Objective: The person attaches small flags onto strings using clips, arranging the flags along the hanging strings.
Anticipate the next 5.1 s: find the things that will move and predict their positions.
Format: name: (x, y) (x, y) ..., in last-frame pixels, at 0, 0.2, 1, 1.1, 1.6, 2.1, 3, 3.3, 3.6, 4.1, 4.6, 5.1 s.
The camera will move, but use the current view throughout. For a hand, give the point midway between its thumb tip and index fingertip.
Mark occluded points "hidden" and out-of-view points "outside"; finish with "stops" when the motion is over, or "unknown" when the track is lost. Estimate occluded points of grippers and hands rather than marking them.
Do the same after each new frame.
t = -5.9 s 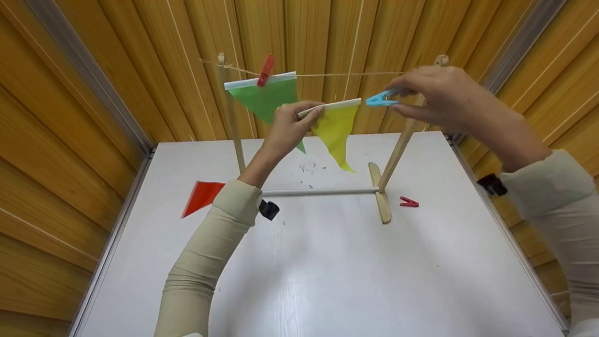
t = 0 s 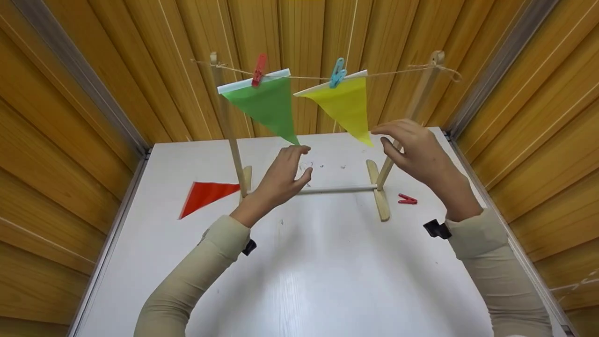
left hand: (315, 161) (311, 170) (283, 196) (279, 198) (264, 205) (253, 209) (239, 212) (235, 214) (232, 214) (223, 211) (210, 210) (196, 206)
right hand: (383, 140) (385, 147) (390, 177) (391, 178) (398, 186) (399, 190) (403, 191) (404, 194) (407, 198) stops

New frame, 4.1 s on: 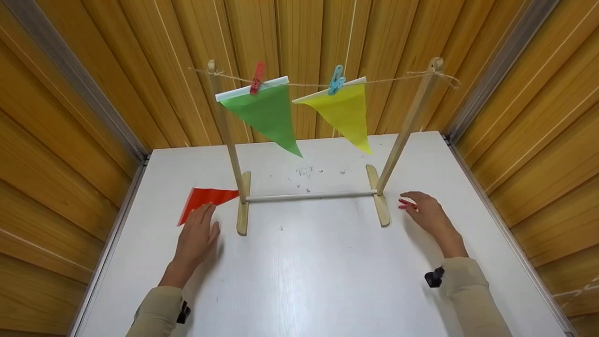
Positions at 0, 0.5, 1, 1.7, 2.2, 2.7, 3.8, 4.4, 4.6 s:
left hand: (222, 218) (209, 217) (195, 212) (182, 217) (183, 219) (184, 219) (193, 212) (193, 208) (193, 207)

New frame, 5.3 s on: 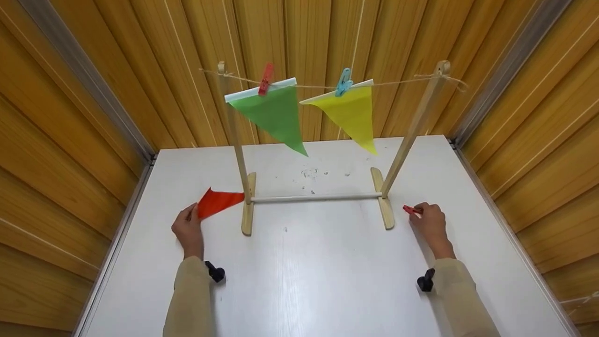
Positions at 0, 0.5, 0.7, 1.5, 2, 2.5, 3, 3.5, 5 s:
red triangular flag: (216, 201) (217, 205) (218, 205) (212, 209) (216, 202) (220, 199) (230, 195) (242, 193) (293, 185)
red clothespin: (412, 211) (413, 207) (413, 203) (408, 207) (405, 200) (403, 197) (403, 195) (400, 188) (403, 167)
left hand: (203, 208) (203, 210) (206, 209) (197, 206) (200, 197) (205, 193) (214, 188) (229, 186) (281, 174)
right hand: (420, 215) (420, 210) (419, 207) (417, 212) (413, 206) (412, 203) (411, 200) (409, 193) (414, 171)

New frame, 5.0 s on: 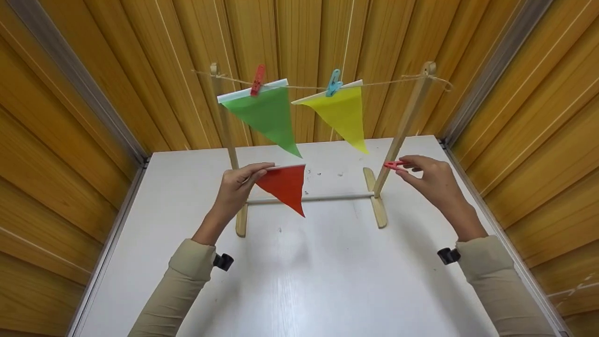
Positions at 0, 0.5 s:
red triangular flag: (286, 184) (296, 176)
left hand: (274, 174) (284, 162)

